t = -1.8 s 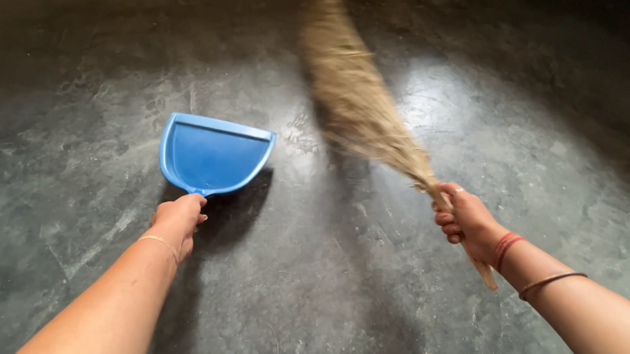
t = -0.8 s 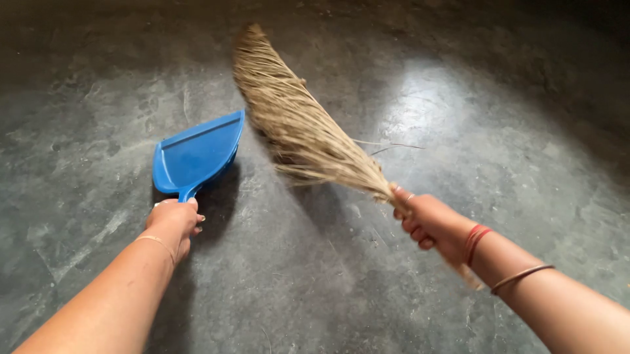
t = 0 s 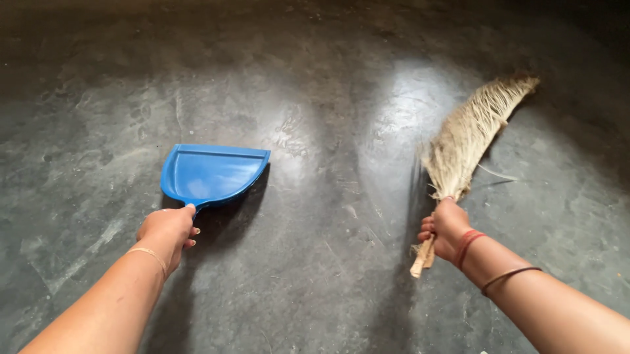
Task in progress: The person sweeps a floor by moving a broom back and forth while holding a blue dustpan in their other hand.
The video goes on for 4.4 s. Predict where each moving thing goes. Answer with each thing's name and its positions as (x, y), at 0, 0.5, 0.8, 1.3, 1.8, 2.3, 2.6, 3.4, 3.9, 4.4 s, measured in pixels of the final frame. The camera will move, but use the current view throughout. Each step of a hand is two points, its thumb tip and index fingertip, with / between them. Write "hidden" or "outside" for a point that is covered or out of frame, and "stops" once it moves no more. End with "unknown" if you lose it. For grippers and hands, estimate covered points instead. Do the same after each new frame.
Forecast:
blue plastic dustpan: (212, 176) (204, 179) (187, 167) (183, 156) (183, 159) (181, 158) (187, 157) (195, 161) (191, 158) (202, 157)
straw hand broom: (461, 157) (340, 145) (259, 152) (411, 115) (443, 153) (314, 127) (362, 116) (416, 148) (291, 135) (447, 116)
left hand: (190, 208)/(191, 222) (187, 209)/(184, 225) (193, 205)/(193, 217) (195, 194)/(194, 204) (196, 194)/(195, 205) (193, 191)/(191, 203) (196, 192)/(195, 204) (202, 193)/(201, 206) (194, 190)/(195, 200) (202, 189)/(203, 200)
right hand: (449, 198)/(436, 214) (376, 199)/(381, 228) (342, 203)/(358, 231) (435, 178)/(423, 200) (445, 198)/(431, 220) (376, 177)/(380, 204) (418, 174)/(417, 199) (435, 196)/(427, 223) (376, 184)/(388, 214) (467, 176)/(455, 203)

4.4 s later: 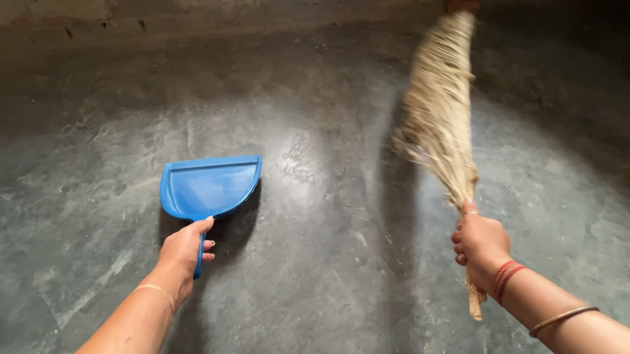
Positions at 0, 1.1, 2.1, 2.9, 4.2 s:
blue plastic dustpan: (210, 188) (207, 189) (214, 192) (206, 191) (150, 175)
straw hand broom: (446, 143) (304, 172) (403, 178) (349, 150) (288, 175)
left hand: (210, 219)/(211, 229) (206, 219)/(208, 228) (210, 221)/(210, 231) (204, 218)/(204, 230) (173, 227)/(162, 233)
right hand: (469, 201)/(459, 227) (391, 222)/(409, 250) (434, 228)/(428, 254) (418, 207)/(418, 237) (370, 223)/(383, 254)

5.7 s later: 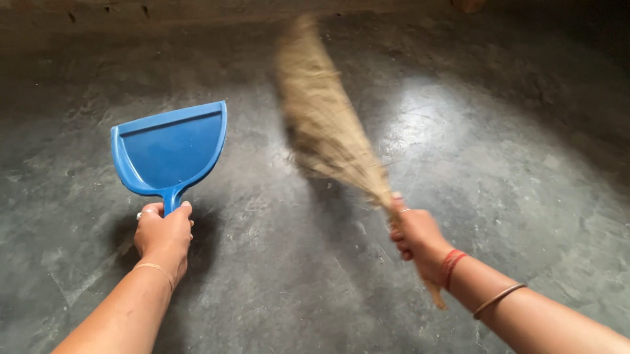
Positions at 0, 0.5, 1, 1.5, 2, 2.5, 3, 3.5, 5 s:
blue plastic dustpan: (169, 151) (175, 165) (183, 162) (182, 161) (201, 161) (198, 163) (210, 163) (209, 173) (215, 173)
straw hand broom: (340, 143) (478, 172) (351, 165) (340, 152) (467, 170) (355, 154) (409, 140) (440, 155) (465, 154)
left hand: (187, 206)/(177, 210) (190, 216)/(176, 216) (192, 212)/(184, 215) (193, 209)/(178, 213) (204, 210)/(196, 215) (202, 209)/(198, 221) (209, 203)/(204, 219) (206, 212)/(203, 229) (179, 195)/(202, 228)
right hand: (396, 194)/(394, 228) (480, 220)/(459, 240) (387, 225)/(387, 254) (405, 216)/(404, 245) (471, 220)/(457, 243) (400, 204)/(405, 232) (451, 193)/(447, 217) (453, 205)/(446, 222) (471, 196)/(462, 215)

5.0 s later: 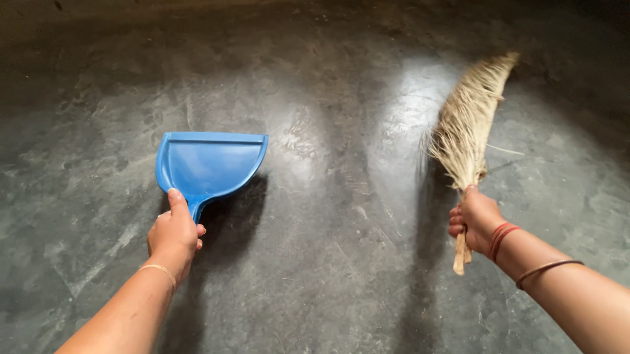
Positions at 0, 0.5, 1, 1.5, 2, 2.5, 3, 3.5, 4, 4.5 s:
blue plastic dustpan: (210, 167) (196, 163) (204, 163) (211, 162) (200, 162) (203, 165) (175, 165) (170, 155) (177, 157) (181, 161)
straw hand broom: (465, 143) (325, 153) (391, 126) (430, 150) (308, 147) (444, 138) (428, 150) (288, 152) (454, 134) (432, 156)
left hand: (172, 190)/(198, 223) (166, 186)/(193, 223) (174, 189)/(192, 213) (174, 190)/(200, 221) (167, 187)/(192, 215) (180, 190)/(201, 223) (185, 198)/(188, 226) (186, 194)/(178, 211) (188, 198)/(179, 210) (193, 201)/(189, 219)
right hand: (470, 185)/(462, 204) (380, 209)/(391, 236) (445, 179)/(439, 210) (450, 200)/(443, 228) (375, 200)/(380, 231) (472, 190)/(462, 216) (451, 200)/(443, 226) (368, 200)/(382, 233) (487, 195)/(469, 222) (450, 210)/(439, 236)

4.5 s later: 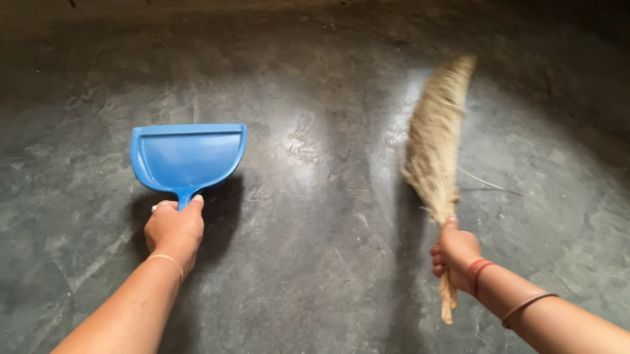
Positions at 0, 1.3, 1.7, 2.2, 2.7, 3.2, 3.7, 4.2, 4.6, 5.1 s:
straw hand broom: (436, 162) (483, 164) (382, 162) (326, 145) (465, 154) (404, 162) (329, 144) (444, 160) (398, 158) (321, 144)
left hand: (199, 198)/(193, 217) (200, 194)/(189, 205) (200, 193)/(189, 203) (191, 193)/(181, 204) (199, 193)/(192, 204) (192, 190)/(184, 202) (195, 192)/(184, 202) (196, 194)/(186, 202) (192, 194)/(179, 201) (197, 193)/(188, 203)
right hand: (453, 216)/(441, 241) (491, 214)/(474, 237) (416, 214)/(416, 245) (407, 199)/(407, 228) (488, 214)/(469, 234) (426, 217)/(415, 242) (402, 201)/(408, 232) (467, 212)/(454, 239) (427, 212)/(421, 239) (396, 196)/(402, 225)

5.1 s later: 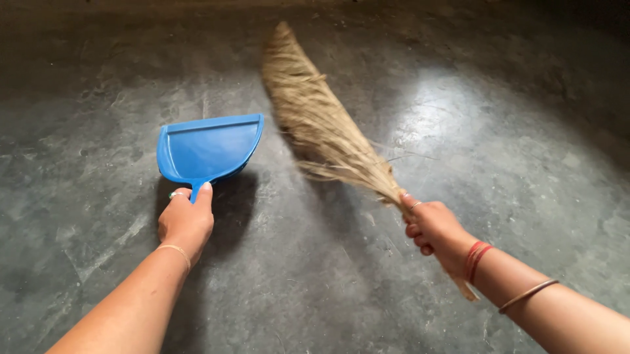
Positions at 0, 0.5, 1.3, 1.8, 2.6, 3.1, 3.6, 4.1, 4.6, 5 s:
blue plastic dustpan: (209, 150) (208, 150) (202, 155) (213, 154) (214, 163) (218, 158) (215, 157) (222, 155) (243, 160) (237, 162)
straw hand broom: (330, 141) (453, 159) (313, 153) (425, 139) (344, 152) (429, 135) (431, 165) (329, 147) (454, 143) (451, 169)
left hand: (205, 186)/(196, 196) (206, 186)/(195, 194) (207, 194)/(198, 206) (210, 193)/(206, 207) (216, 197)/(208, 215) (215, 193)/(209, 214) (215, 187)/(201, 206) (217, 187)/(213, 213) (230, 192)/(227, 212) (229, 194)/(222, 213)
right hand: (404, 195)/(410, 223) (471, 213)/(459, 236) (379, 206)/(385, 238) (461, 202)/(452, 232) (395, 206)/(399, 236) (466, 202)/(455, 229) (450, 216)/(442, 243) (397, 199)/(405, 230) (469, 204)/(453, 229) (461, 222)/(451, 247)

